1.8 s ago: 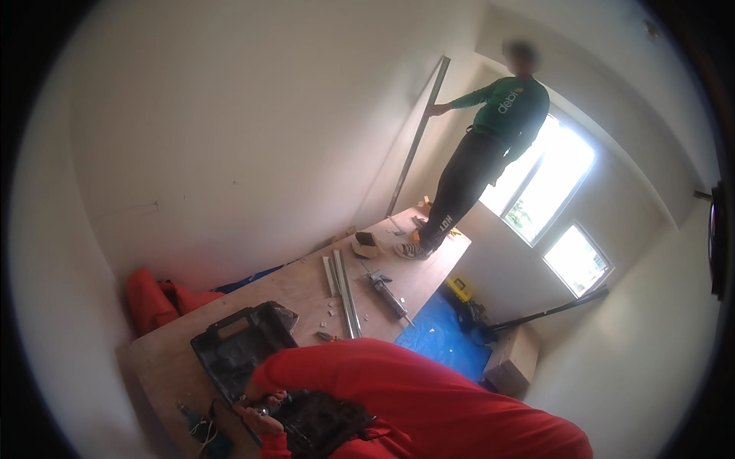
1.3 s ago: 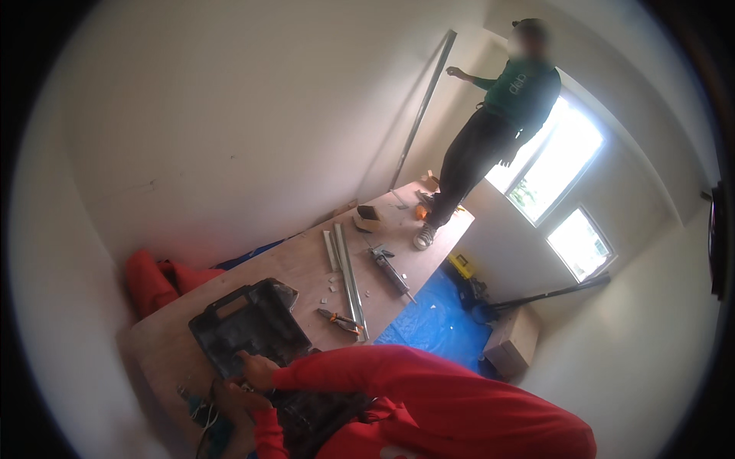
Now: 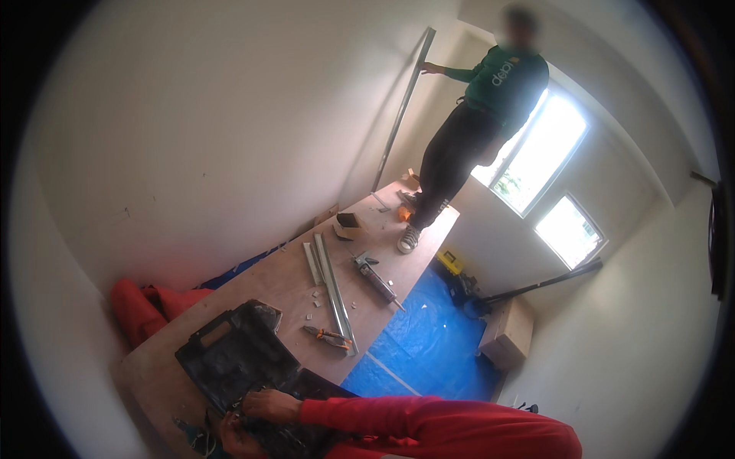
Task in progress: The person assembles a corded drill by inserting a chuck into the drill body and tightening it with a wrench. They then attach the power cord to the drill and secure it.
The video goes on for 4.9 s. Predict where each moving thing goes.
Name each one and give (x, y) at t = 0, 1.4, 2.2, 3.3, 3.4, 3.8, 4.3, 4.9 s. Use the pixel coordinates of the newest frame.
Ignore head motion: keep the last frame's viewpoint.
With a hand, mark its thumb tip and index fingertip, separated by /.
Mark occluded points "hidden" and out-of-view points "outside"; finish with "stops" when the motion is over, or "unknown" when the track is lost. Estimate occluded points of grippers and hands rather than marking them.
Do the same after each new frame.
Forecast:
large teal corded drill with black collar: (241, 413) (238, 420) (245, 412) (246, 414) (247, 415) (250, 414) (252, 415) (250, 432)
left hand: (231, 422)/(230, 415) (241, 415)/(228, 405) (251, 420)/(231, 404) (253, 422)/(233, 407) (253, 421)/(233, 406) (252, 423)/(233, 409) (258, 447)/(243, 433) outside/(243, 454)
right hand: (256, 417)/(246, 411) (234, 419)/(232, 414) (248, 416)/(231, 391) (250, 391)/(237, 366) (254, 406)/(234, 381) (259, 429)/(232, 405) (263, 447)/(248, 442) (299, 350)/(299, 349)

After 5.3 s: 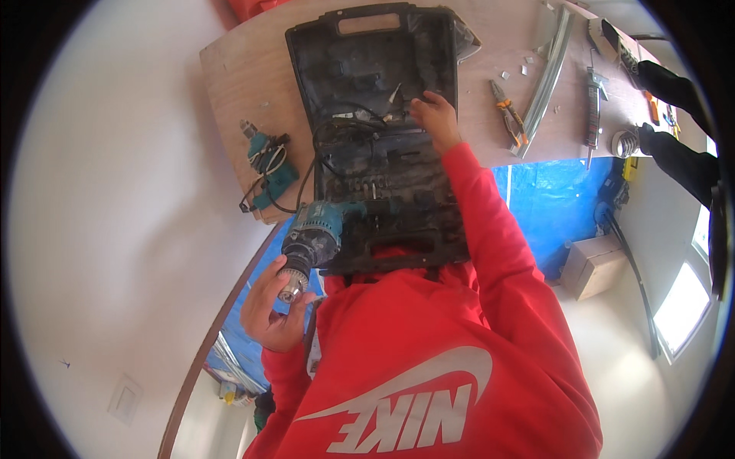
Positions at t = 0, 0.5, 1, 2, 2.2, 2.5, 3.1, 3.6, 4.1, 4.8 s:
large teal corded drill with black collar: (318, 227) (344, 243) (350, 239) (361, 222) (363, 220) (354, 202) (356, 170) (349, 143) (350, 145) hidden
black plastic tool case: (382, 132) (382, 132) (382, 132) (388, 135) (380, 128) (349, 125) (351, 92) (345, 77) (356, 73) (356, 73)
left hand: (312, 288)/(284, 272) (351, 310)/(328, 297) (352, 299)/(336, 285) (353, 279)/(336, 265) (354, 281)/(336, 267) (350, 265)/(333, 251) (355, 223)/(338, 208) (331, 170)/(316, 154) (333, 179)/(319, 162) (357, 170)/(349, 155)
right hand: (413, 99)/(418, 95) (358, 145)/(358, 133) (368, 196)/(358, 181) (443, 114)/(457, 106) (425, 96)/(442, 84) (389, 85)/(402, 66) (413, 88)/(420, 91) (434, 103)/(440, 93) (462, 180)/(471, 171) (454, 156)/(462, 152)

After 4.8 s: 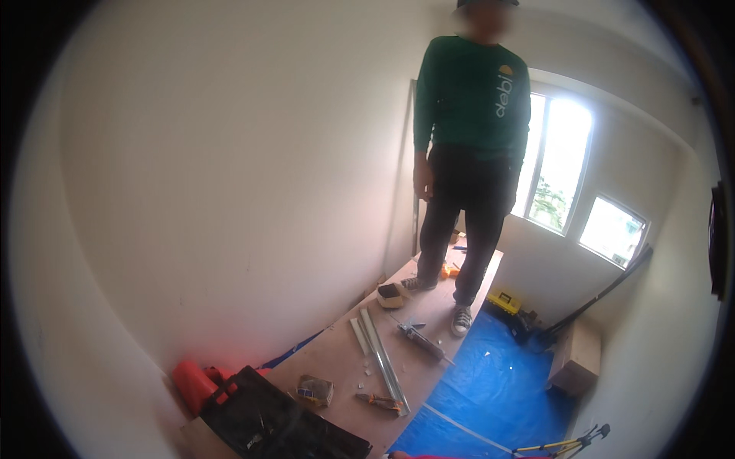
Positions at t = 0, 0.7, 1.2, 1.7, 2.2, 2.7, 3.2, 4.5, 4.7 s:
right hand: (380, 447)/(385, 442) (381, 453)/(385, 445) (399, 447)/(402, 443) (357, 408)/(354, 405) (314, 419)/(305, 413) (328, 417)/(316, 405) (332, 405)/(326, 397) (341, 400)/(339, 387) (341, 399)/(340, 391)

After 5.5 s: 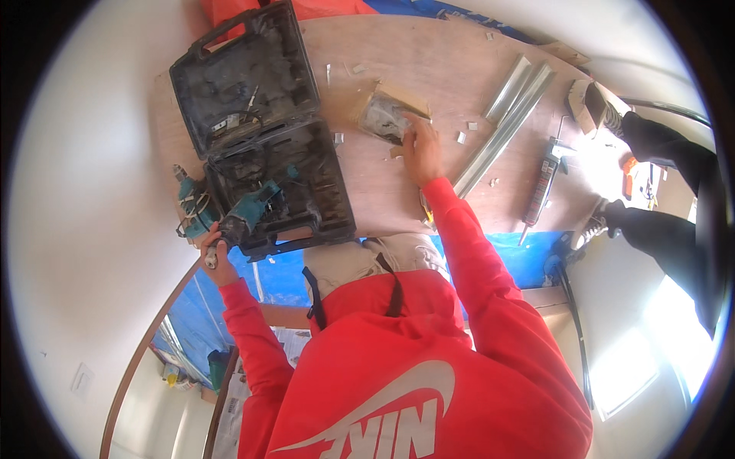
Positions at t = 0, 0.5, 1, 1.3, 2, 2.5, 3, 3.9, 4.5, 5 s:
large teal corded drill with black collar: (247, 212) (242, 216) (238, 213) (240, 212) (242, 205) (239, 206) (240, 208) (254, 207) (240, 221) (230, 224)
thin steel drill bit: hidden hidden hidden (572, 124) (589, 143) (591, 142) (576, 138) (447, 175) (289, 233) (223, 255)
left hand: (221, 242)/(217, 234) (211, 243)/(210, 235) (210, 240)/(208, 231) (210, 236)/(206, 229) (209, 233)/(204, 226) (208, 233)/(204, 226) (209, 234)/(205, 227) (231, 229)/(225, 222) (250, 233)/(238, 226) (242, 237)/(228, 226)
right hand: (400, 131)/(400, 118) (384, 134)/(384, 128) (431, 112)/(439, 103) (568, 124)/(573, 124) (587, 138)/(590, 139) (589, 139)/(591, 139) (577, 137)/(578, 135) (610, 177)/(618, 176) (311, 238)/(305, 236) (221, 254)/(219, 250)

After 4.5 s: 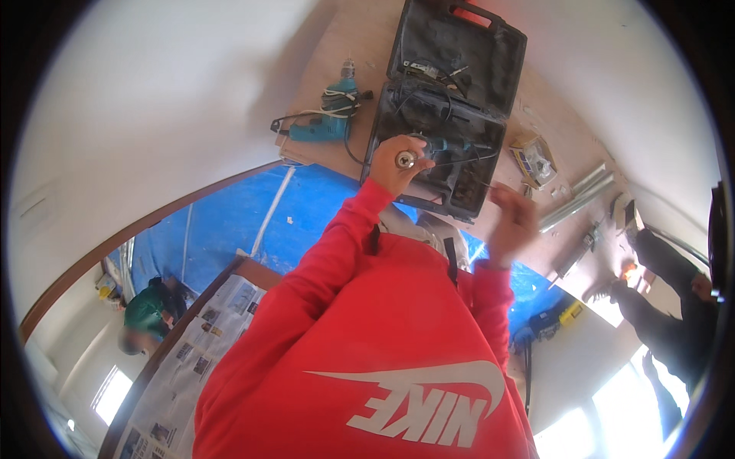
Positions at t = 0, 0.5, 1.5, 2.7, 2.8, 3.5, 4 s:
large teal corded drill with black collar: (430, 150) (423, 146) (422, 147) (414, 144) (415, 141) (417, 138) (420, 138)
thin steel drill bit: (487, 186) (427, 165) (397, 161) (393, 164) (394, 161) stops
left hand: (433, 166)/(420, 153) (426, 164)/(418, 146) (399, 157)/(398, 155) (395, 161)/(390, 156) stops
right hand: (508, 199)/(507, 195) (423, 163)/(425, 158) (395, 169)/(405, 134) stops

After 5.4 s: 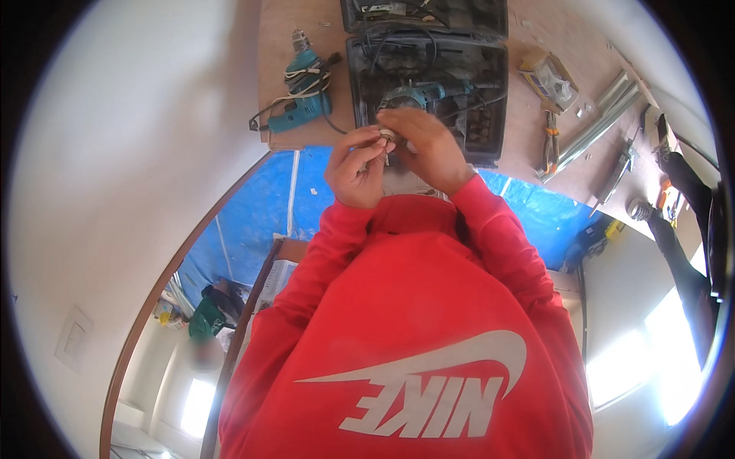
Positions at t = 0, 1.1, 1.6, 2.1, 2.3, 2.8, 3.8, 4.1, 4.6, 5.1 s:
thin steel drill bit: (386, 153) (390, 147) (385, 147) (387, 137) (390, 140) (411, 130) (404, 117) (400, 117) (402, 111) (408, 105)
left hand: (383, 143)/(382, 146) (388, 149)/(383, 145) (379, 147)/(381, 139) (384, 134)/(381, 123) (386, 136)/(383, 121) (413, 140)/(409, 115) (412, 123)/(402, 95) (408, 123)/(391, 88) (408, 120)/(388, 80) (416, 118)/(389, 75)
right hand: (388, 156)/(379, 117) (393, 146)/(394, 122) (392, 143)/(387, 116) (400, 149)/(394, 107) (397, 145)/(385, 120) (416, 139)/(406, 130) (409, 117)/(405, 109) (407, 117)/(401, 110) (411, 112)/(404, 105) (414, 103)/(407, 96)

